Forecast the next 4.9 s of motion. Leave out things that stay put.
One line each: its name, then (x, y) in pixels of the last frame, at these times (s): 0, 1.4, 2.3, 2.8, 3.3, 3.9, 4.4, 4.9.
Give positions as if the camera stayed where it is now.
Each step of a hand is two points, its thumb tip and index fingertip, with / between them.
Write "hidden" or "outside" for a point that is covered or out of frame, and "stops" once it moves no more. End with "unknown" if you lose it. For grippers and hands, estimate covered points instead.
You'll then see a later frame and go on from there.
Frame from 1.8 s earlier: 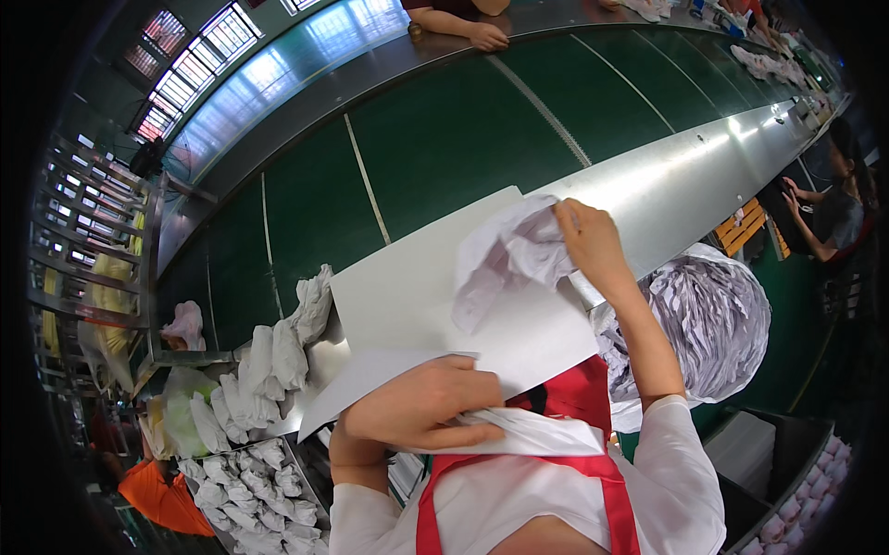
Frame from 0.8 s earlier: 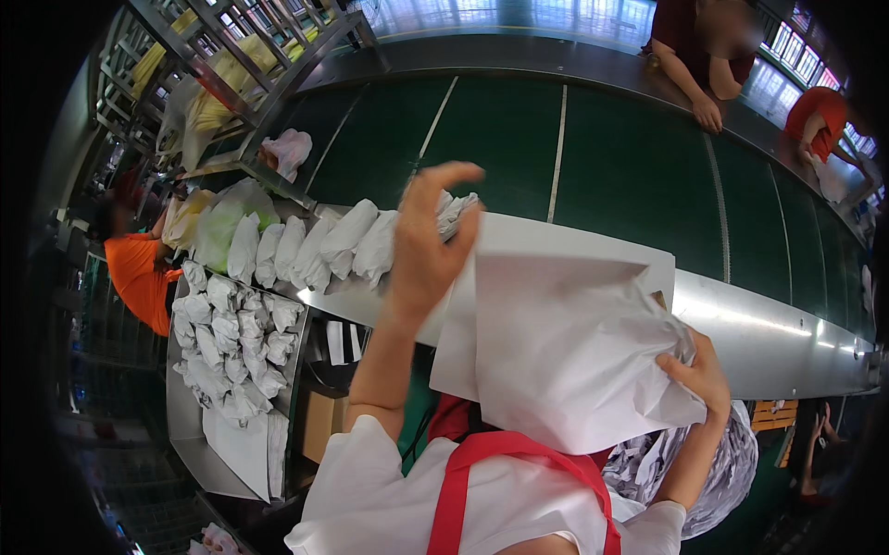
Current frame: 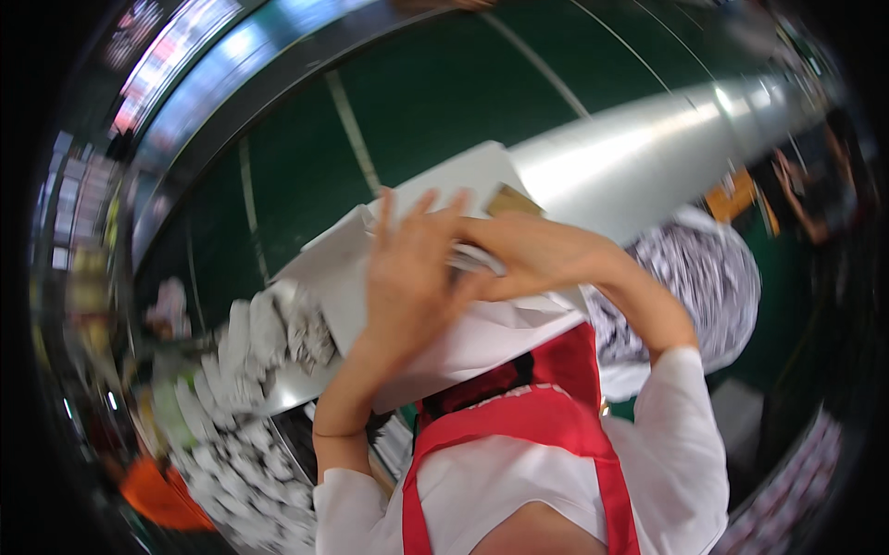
white paper sheet: (479, 326) (421, 303) (503, 338) (353, 259) (447, 317) (529, 203) (432, 290) (430, 221)
crumpled lilac tissue paper: (472, 259) (489, 305) hidden hidden hidden hidden hidden hidden
crumpled lilac tissue paper: hidden (653, 298) (501, 195) (362, 140) (417, 176) (612, 90) hidden hidden
left hand: (470, 269)/(458, 218) (390, 228)/(386, 237) (483, 245)/(465, 220) (396, 179)/(372, 175) (402, 217)/(384, 176) (462, 277)/(412, 218) (418, 242)/(457, 219) (375, 222)/(414, 189)
right hand: (475, 288)/(446, 242) (659, 305)/(660, 300) (508, 217)/(484, 217) (646, 192)/(635, 101) (439, 302)/(435, 218) (529, 234)/(528, 178) (447, 375)/(428, 382) (432, 266)/(433, 205)

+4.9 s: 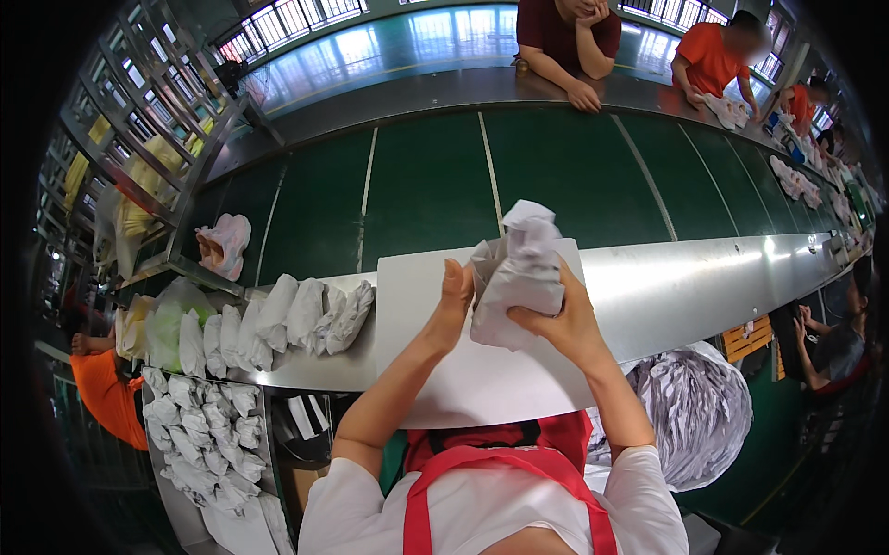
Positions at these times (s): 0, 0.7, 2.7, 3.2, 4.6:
white paper sheet: (517, 282) (506, 256) (473, 293) (543, 246) hidden
pale pink left sneaker: hidden (194, 260) (250, 238) (414, 180) (429, 177)
pale pink right sneaker: hidden (213, 250) (283, 227) (474, 188) (492, 204)
left hand: (476, 265)/(506, 251) (482, 244)/(450, 215) (282, 231)/(272, 230) (475, 192)/(465, 188) (501, 169)/(501, 167)
right hand: (506, 317)/(523, 270) (499, 301)/(525, 249) (488, 320)/(495, 292) (549, 273)/(568, 255) (501, 174)/(501, 168)

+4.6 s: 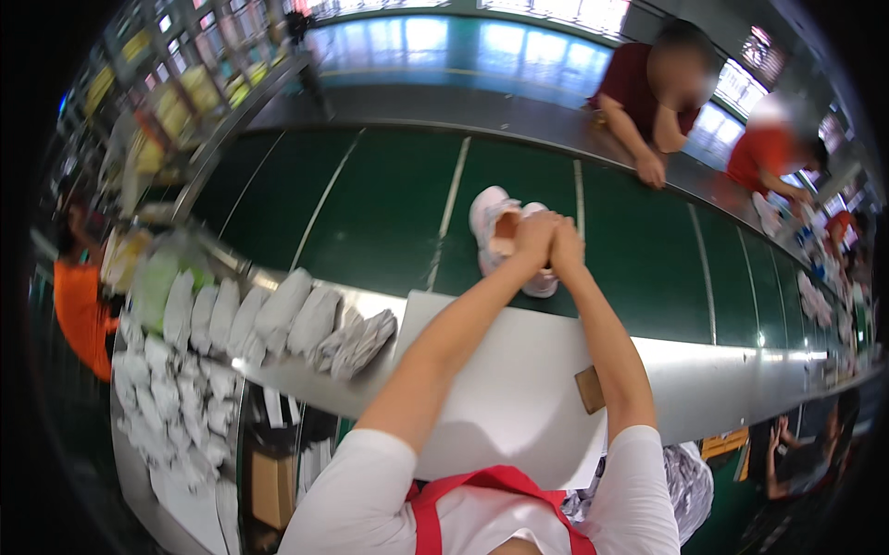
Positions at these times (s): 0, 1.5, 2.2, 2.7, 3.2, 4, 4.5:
pale pink left sneaker: (495, 226) (495, 226) (517, 246) (523, 246) (524, 240) (570, 257) (570, 257)
pale pink right sneaker: (539, 261) (558, 261) (558, 261) (558, 261) (583, 259) (607, 273) (607, 273)
rolled white paper wad: (358, 344) (491, 288) (529, 235) hidden hidden hidden hidden
white paper sheet: (507, 395) (507, 395) (507, 395) (507, 395) (507, 395) (496, 407) (458, 413)
left hand: (557, 227)/(557, 225) (488, 238)/(493, 257) (530, 215)/(528, 211) (533, 233)/(534, 217) (529, 235)/(533, 210) (553, 380)/(562, 379) (538, 376)/(541, 377)
right hand: (554, 230)/(555, 224) (492, 334)/(512, 288) (531, 254)/(539, 243) (541, 242)/(542, 219) (567, 307)/(582, 283) (577, 402)/(589, 390) (637, 432)/(632, 426)

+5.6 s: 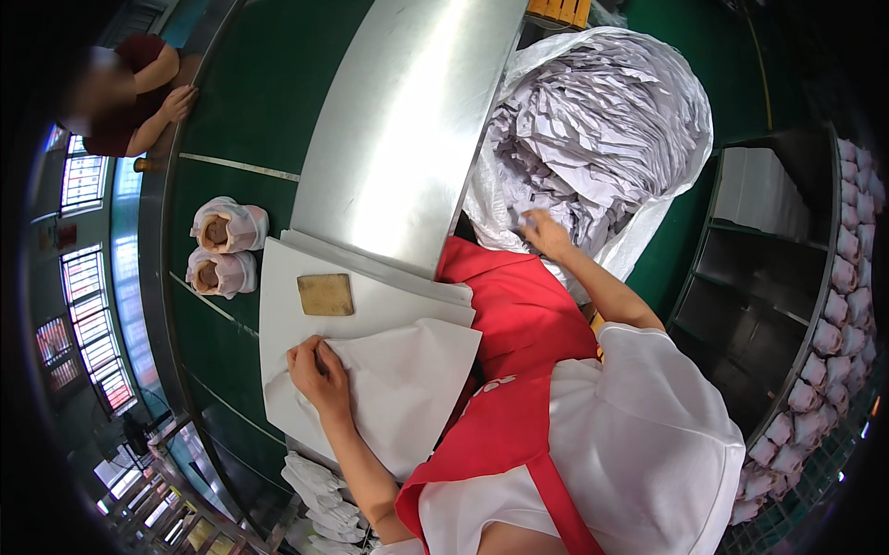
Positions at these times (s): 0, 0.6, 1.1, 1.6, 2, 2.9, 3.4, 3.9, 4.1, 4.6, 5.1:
white paper sheet: (389, 393) (389, 394) (394, 386) (404, 417) (378, 405) (372, 379) (353, 360) (338, 378) (327, 394) (318, 442) (332, 432)
crumpled lilac tissue paper: hidden (536, 203) (585, 182) (347, 234) (321, 292) (269, 345) (296, 346) (314, 346) (320, 347) (299, 377) (307, 371)
left hand: (321, 345)/(321, 341) (319, 348)/(320, 343) (320, 337)/(320, 333) (358, 403)/(347, 404) (293, 392)/(279, 395) (264, 411)/(266, 409) (276, 348)/(274, 341) (272, 353)/(270, 345) (265, 351)/(261, 344) (261, 370)/(255, 363) (258, 363)/(255, 358)
right hand: (527, 230)/(528, 216) (539, 220)/(550, 204) (585, 182)/(590, 171) (401, 233)/(387, 189) (355, 331)/(337, 268) (355, 361)/(343, 321) unknown

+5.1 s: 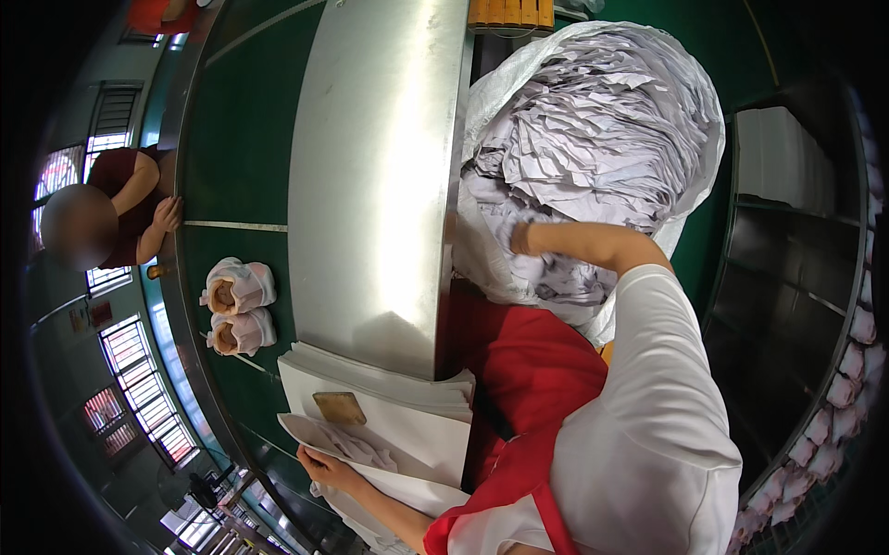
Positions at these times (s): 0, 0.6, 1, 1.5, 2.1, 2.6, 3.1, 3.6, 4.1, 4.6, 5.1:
white paper sheet: (382, 486) (381, 492) (380, 488) (385, 486) (384, 473) (383, 448) (385, 443) (402, 450) (414, 454) (421, 469) (442, 514)
crumpled lilac tissue paper: (350, 445) (350, 456) (352, 452) (354, 449) (359, 435) (347, 453) (334, 471) (322, 489) (326, 485) (327, 485) (331, 491)
crumpled lilac tissue paper: hidden hidden hidden hidden hidden hidden hidden (556, 212) (560, 212) (609, 191) (357, 460)
left hand: (307, 449)/(303, 443) (310, 456)/(306, 450) (310, 452)/(306, 446) (308, 453)/(306, 446) (310, 447)/(307, 440) (315, 439)/(313, 432) (316, 437)/(319, 429) (321, 450)/(333, 440) (341, 437)/(352, 434) (349, 449)/(358, 445) (363, 477)/(346, 459)
right hand: (516, 259)/(512, 247) (489, 175)/(483, 164) (513, 203)/(504, 206) (489, 241)/(481, 243) (534, 288)/(520, 274) (533, 248)/(534, 210) (575, 217)/(567, 207) (583, 218)/(570, 208) (576, 217)/(586, 197) (643, 179)/(639, 189) (355, 467)/(366, 446)

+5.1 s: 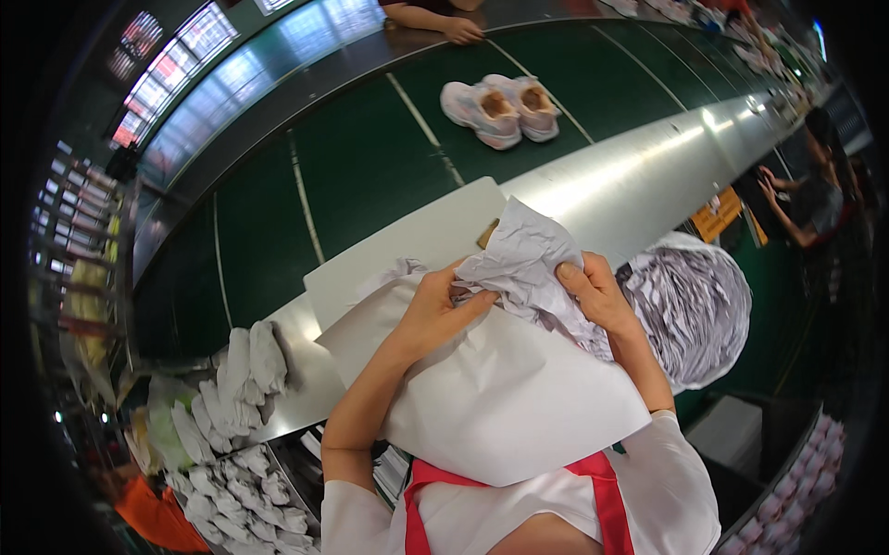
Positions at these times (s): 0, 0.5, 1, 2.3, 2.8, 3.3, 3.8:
white paper sheet: (493, 395) (463, 386) (447, 363) (467, 341) (428, 350) (472, 278) (481, 302)
crumpled lilac tissue paper: (396, 273) (360, 289) (349, 293) (337, 244) hidden hidden hidden
crumpled lilac tissue paper: (531, 271) (497, 265) (475, 280) (469, 242) (425, 265) (473, 289) (523, 314)
left hand: (482, 292)/(490, 265) (446, 290)/(426, 232) (441, 285)/(444, 282) (436, 262)/(422, 260) (438, 286)/(406, 253) (474, 336)/(396, 223) (363, 262)/(417, 235)
right hand: (562, 265)/(549, 271) (528, 260)/(503, 211) (481, 292)/(461, 260) (467, 270)/(459, 251) (448, 349)/(457, 219) (455, 285)/(476, 219) (502, 318)/(502, 307)

